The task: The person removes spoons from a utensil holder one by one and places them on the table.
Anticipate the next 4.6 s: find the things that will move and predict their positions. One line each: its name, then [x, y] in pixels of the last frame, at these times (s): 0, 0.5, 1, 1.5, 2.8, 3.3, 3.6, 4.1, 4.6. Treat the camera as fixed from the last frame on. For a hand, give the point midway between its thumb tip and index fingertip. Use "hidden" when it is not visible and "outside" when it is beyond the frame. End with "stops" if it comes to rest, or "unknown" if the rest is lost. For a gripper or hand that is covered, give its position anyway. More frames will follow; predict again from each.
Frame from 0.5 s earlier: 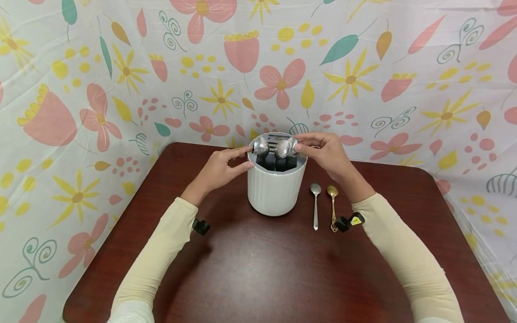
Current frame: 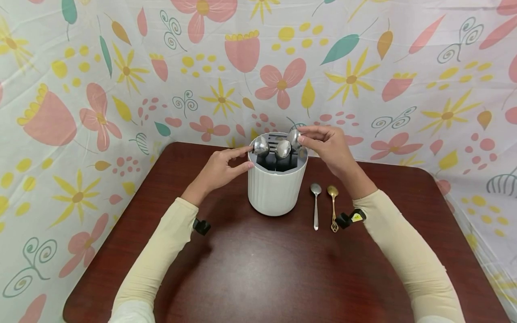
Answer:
silver teaspoon with flared handle: [292, 150] [293, 144] [296, 135] [301, 122] [346, 143] [352, 162] [354, 172] [357, 188] [358, 198]
right hand: [306, 135] [311, 124] [315, 112] [323, 94] [370, 114] [372, 134] [373, 146] [374, 162] [374, 173]

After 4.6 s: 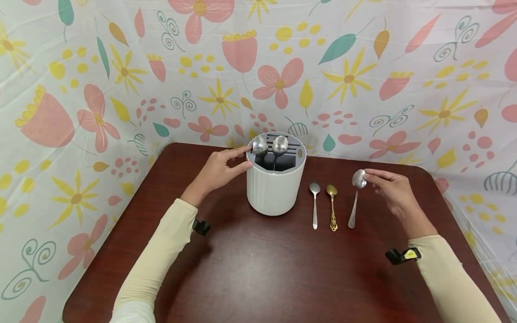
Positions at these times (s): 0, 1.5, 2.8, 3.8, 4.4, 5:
silver teaspoon with flared handle: [356, 196] [352, 202] [351, 207] [353, 215] stops
right hand: [372, 172] [364, 179] [359, 186] [364, 188] [362, 170] [335, 152]

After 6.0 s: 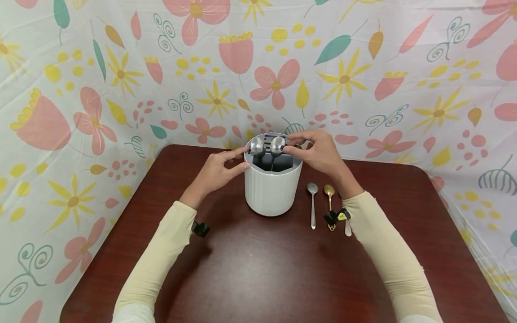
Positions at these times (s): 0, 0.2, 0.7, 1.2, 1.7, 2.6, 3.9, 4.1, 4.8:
long thin-handled silver spoon: [274, 157] [273, 157] [273, 158] [273, 157] [273, 157] [274, 151] [276, 140] [279, 135] [302, 117]
right hand: [293, 144] [292, 146] [289, 148] [289, 147] [289, 145] [292, 137] [296, 121] [300, 114] [326, 93]

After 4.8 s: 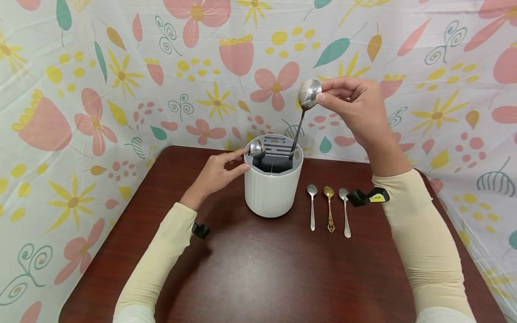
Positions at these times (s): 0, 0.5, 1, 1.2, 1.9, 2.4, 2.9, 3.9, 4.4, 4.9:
long thin-handled silver spoon: [301, 118] [325, 119] [343, 132] [348, 138] [359, 161] [364, 178] [369, 191] [372, 203] [369, 204] [365, 205]
right hand: [326, 94] [351, 90] [367, 106] [371, 112] [378, 136] [382, 153] [387, 165] [386, 177] [384, 178] [376, 179]

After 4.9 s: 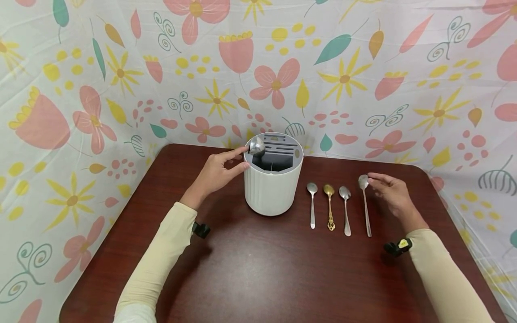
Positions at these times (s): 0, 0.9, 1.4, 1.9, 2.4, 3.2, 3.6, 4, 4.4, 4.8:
right hand: [376, 177] [373, 181] [374, 184] [376, 189] [377, 187] [354, 155] [330, 141] [302, 131] [283, 132] [274, 137]

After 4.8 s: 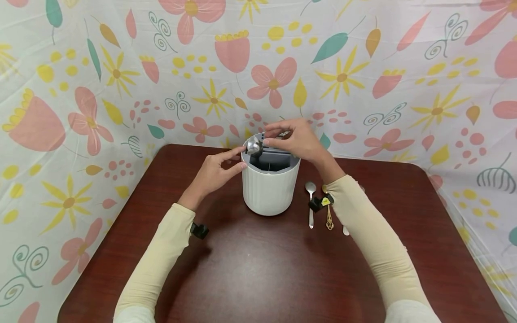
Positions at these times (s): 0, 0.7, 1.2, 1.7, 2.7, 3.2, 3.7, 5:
white-handled spoon: [255, 155] [255, 155] [255, 155] [255, 155] [261, 149] [262, 144] [263, 136] [294, 113]
right hand: [271, 136] [266, 143] [266, 146] [266, 146] [273, 134] [276, 125] [278, 112] [316, 78]

